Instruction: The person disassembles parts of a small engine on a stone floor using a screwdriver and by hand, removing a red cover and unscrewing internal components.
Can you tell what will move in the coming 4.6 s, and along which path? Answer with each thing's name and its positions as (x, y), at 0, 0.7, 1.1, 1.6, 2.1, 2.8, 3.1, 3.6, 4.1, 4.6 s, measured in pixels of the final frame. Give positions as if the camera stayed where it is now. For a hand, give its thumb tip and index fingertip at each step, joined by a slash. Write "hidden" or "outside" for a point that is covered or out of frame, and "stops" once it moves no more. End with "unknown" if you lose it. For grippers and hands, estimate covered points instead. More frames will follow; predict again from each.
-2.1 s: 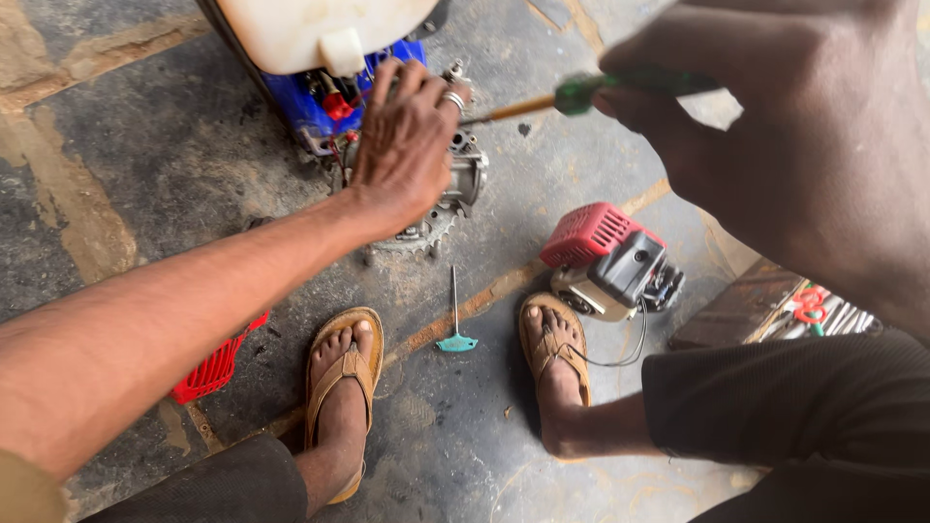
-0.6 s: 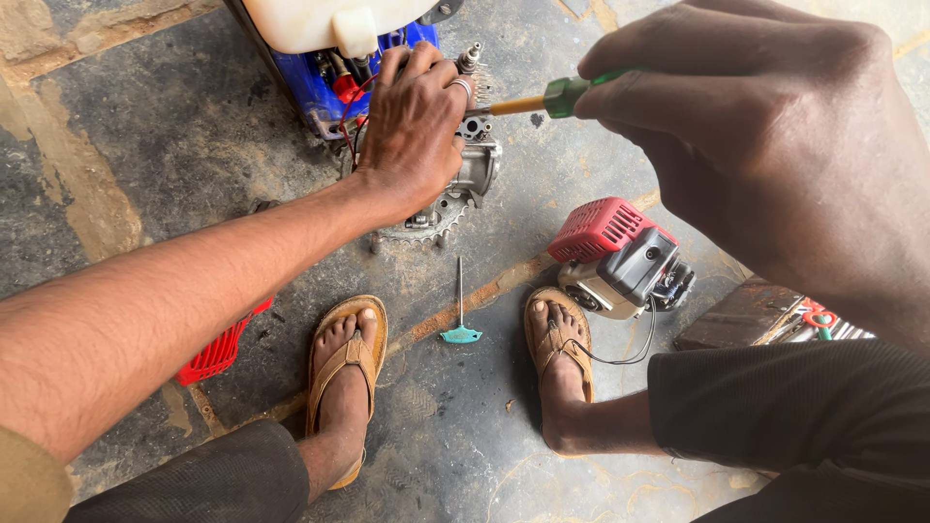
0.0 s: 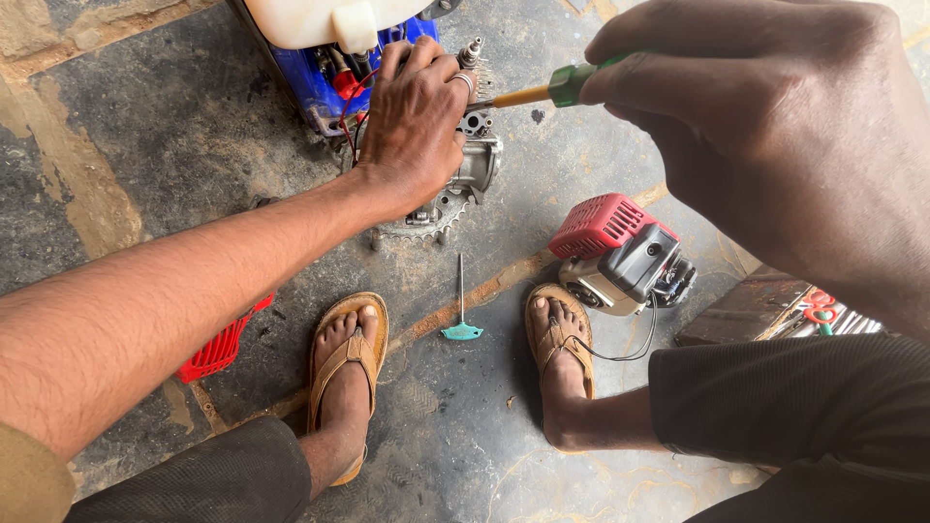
green-handled screwdriver with yellow shaft: (561, 89) (579, 65) (573, 80) (484, 127) hidden hidden hidden hidden (503, 112) (485, 108)
left hand: (439, 114)/(460, 87) (442, 116)/(461, 90) (446, 127)/(460, 92) (436, 146)/(439, 108) (427, 146)/(431, 125) (430, 148)/(436, 121) (434, 144)/(435, 129) (433, 144)/(434, 124) (446, 134)/(459, 92) (433, 108)/(463, 76)
right hand: (608, 102)/(595, 87) (637, 64)/(630, 54) (648, 111)/(599, 91) (512, 188)/(492, 127) (529, 175)/(492, 115) (515, 154)/(503, 107) (497, 174)/(498, 105) (526, 165)/(483, 98) (516, 155)/(547, 119) (544, 125)/(550, 98)

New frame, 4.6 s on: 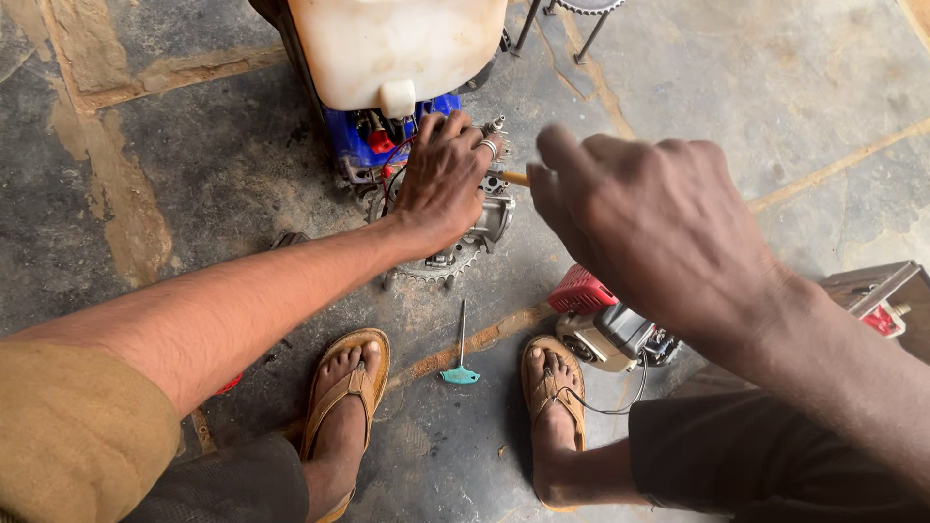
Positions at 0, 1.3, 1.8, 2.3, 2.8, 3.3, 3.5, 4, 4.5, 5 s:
green-handled screwdriver with yellow shaft: (519, 179) (538, 181) (527, 182) (530, 176) (524, 175) (531, 174) (535, 192) (526, 175) (533, 184) (532, 186)
left hand: (461, 172)/(489, 148) (462, 165)/(485, 148) (461, 161)/(481, 152) (457, 159)/(476, 153) (464, 155)/(478, 152) (461, 157)/(476, 152) (459, 153)/(471, 158) stops
right hand: (566, 196)/(572, 175) (569, 171)/(563, 165) (573, 185)/(569, 150) (561, 186)/(577, 164) (556, 178)/(573, 168) (574, 183)/(581, 175) (594, 210)/(598, 203) (572, 193)/(614, 202) (583, 194)/(611, 200) (562, 212)/(616, 216)

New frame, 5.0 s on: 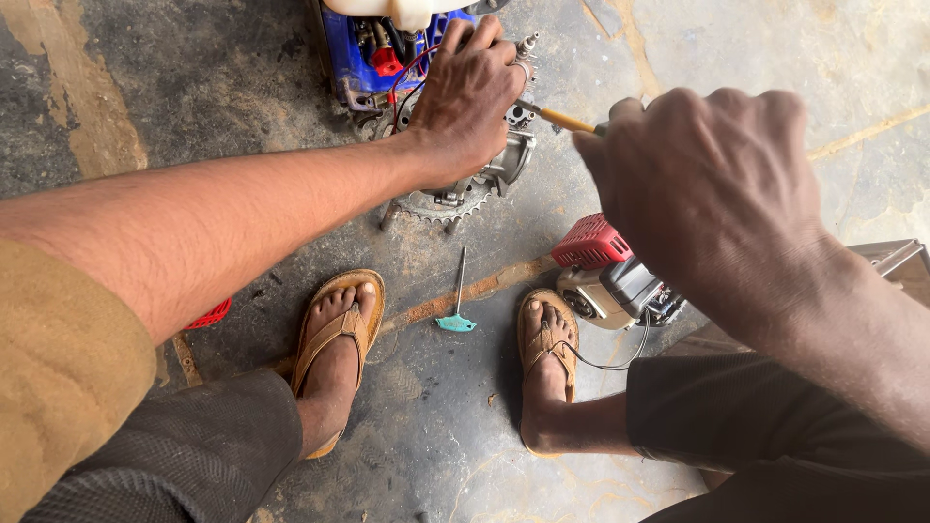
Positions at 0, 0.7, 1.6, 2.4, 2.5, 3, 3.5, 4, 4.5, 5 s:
green-handled screwdriver with yellow shaft: (578, 126) (583, 124) (571, 131) (556, 134) (552, 124) (592, 127) (695, 250) (734, 246) (654, 259) (647, 254)
left hand: (482, 94)/(498, 92) (482, 94)/(498, 92) (488, 111)/(489, 100) (481, 121)/(484, 112) (478, 119)/(484, 111) (480, 118)/(483, 105) (631, 234)/(630, 219) (600, 75)/(614, 80) (584, 54)/(599, 82) (634, 136)/(630, 117)
right hand: (611, 160)/(673, 170) (621, 143)/(631, 104) (627, 159)/(618, 139) (615, 154)/(605, 152) (613, 153)/(603, 152) (605, 148)/(608, 128) (692, 260)/(695, 224) (707, 275)/(695, 241) (642, 287)/(620, 239) (648, 285)/(612, 266)

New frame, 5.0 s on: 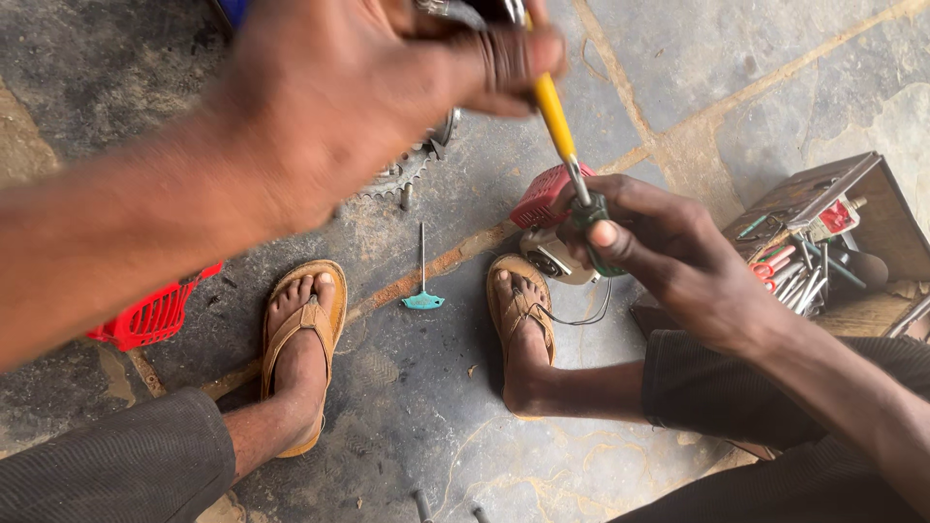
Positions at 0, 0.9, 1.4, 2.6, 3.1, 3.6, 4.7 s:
green-handled screwdriver with yellow shaft: (586, 206) (592, 210) (699, 85) (567, 89) (563, 88) (556, 83) (508, 95)
left hand: (541, 67)/(538, 46) (618, 119)/(589, 44) unknown
right hand: (596, 239)/(561, 223) (610, 242)/(569, 218) (701, 128)/(687, 70) (585, 114)/(571, 80) (579, 112)/(565, 76) (586, 106)/(569, 79) (572, 118)/(558, 109)

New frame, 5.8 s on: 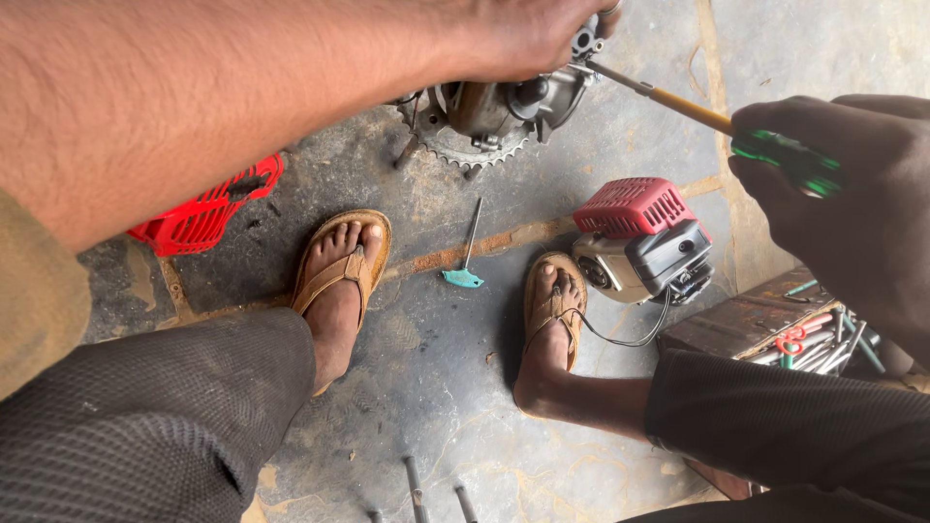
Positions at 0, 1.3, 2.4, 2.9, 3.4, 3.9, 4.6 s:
green-handled screwdriver with yellow shaft: (724, 125) (712, 121) (713, 79) (715, 101) (708, 102) (714, 90) (688, 82)
right hand: (747, 167)/(752, 130) (733, 119)/(763, 123) (752, 155)/(773, 68) (753, 148)/(824, 178) (781, 144)/(842, 147) (791, 164)/(834, 132) (748, 157)/(745, 110)

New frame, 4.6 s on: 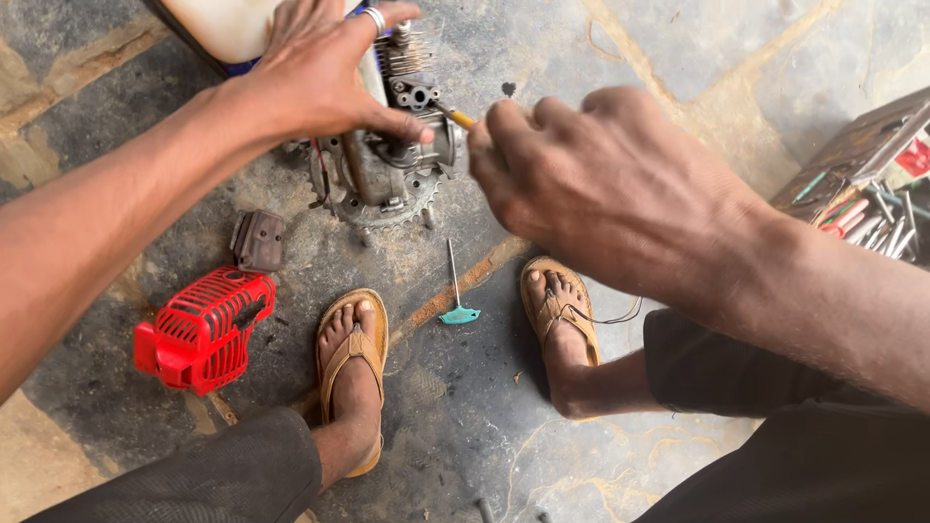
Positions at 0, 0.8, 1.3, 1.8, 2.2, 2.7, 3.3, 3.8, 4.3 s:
green-handled screwdriver with yellow shaft: (462, 121) (485, 132) (476, 119) (503, 105) (487, 113) (464, 110) (540, 127) (606, 142) (621, 196)
left hand: (429, 150)/(435, 24) (431, 179)/(437, 57) (418, 147)/(425, 88) (416, 146)/(441, 54) (419, 150)/(434, 60) (419, 161)/(426, 63) (533, 135)/(551, 37) (449, 185)/(453, 85) (420, 174)/(427, 124)
right hand: (546, 154)/(522, 118) (528, 166)/(529, 131) (520, 143)/(505, 115) (519, 131)/(517, 106) (534, 149)/(505, 123) (511, 131)/(487, 126) (527, 163)/(515, 159) (645, 163)/(617, 148) (637, 215)/(636, 200)

